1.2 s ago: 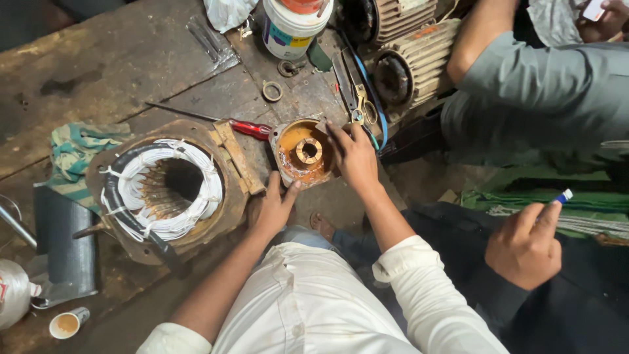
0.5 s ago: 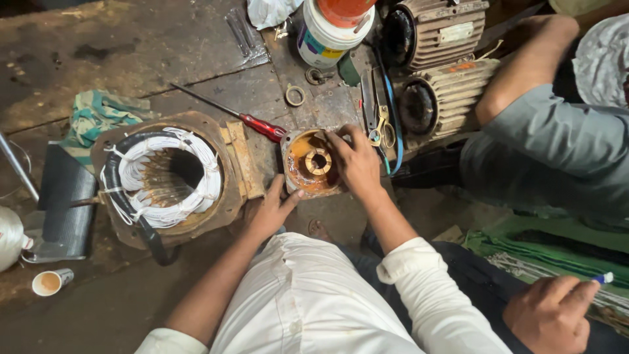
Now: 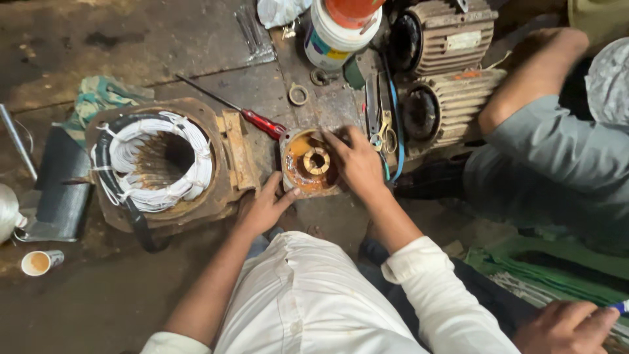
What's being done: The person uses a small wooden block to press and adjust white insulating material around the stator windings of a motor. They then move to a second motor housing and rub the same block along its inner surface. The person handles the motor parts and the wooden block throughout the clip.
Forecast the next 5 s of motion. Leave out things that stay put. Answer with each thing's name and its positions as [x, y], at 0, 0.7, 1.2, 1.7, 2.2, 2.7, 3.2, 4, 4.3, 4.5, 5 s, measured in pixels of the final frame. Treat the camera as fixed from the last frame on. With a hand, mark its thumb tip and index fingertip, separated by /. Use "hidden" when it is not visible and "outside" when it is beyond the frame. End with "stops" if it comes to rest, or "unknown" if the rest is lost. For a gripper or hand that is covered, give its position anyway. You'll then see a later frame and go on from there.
rusty round motor end housing: [313, 162] [312, 160] [310, 158] [312, 158] [306, 157] [323, 129] [344, 147] [330, 156] [334, 158] [335, 144] [336, 143]
small flat wooden block: [319, 136] [321, 133] [333, 132] [373, 174] [361, 114] stops
left hand: [299, 191]/[283, 172] [298, 189]/[279, 169] [300, 186]/[279, 167] [294, 181]/[280, 172] [284, 177]/[283, 185] [263, 207]/[264, 208] [237, 217]/[242, 219] [242, 222]/[246, 228] [248, 224]/[250, 229] [252, 222]/[254, 226] [231, 236]/[234, 239]
right hand: [336, 154]/[327, 133] [334, 150]/[328, 131] [340, 150]/[332, 134] [381, 179]/[382, 173] [316, 185]/[322, 169] [338, 140]/[335, 137] [381, 139]/[357, 128] [334, 188]/[328, 178] [346, 186]/[341, 177] [352, 173]/[351, 163] [335, 186]/[351, 163]

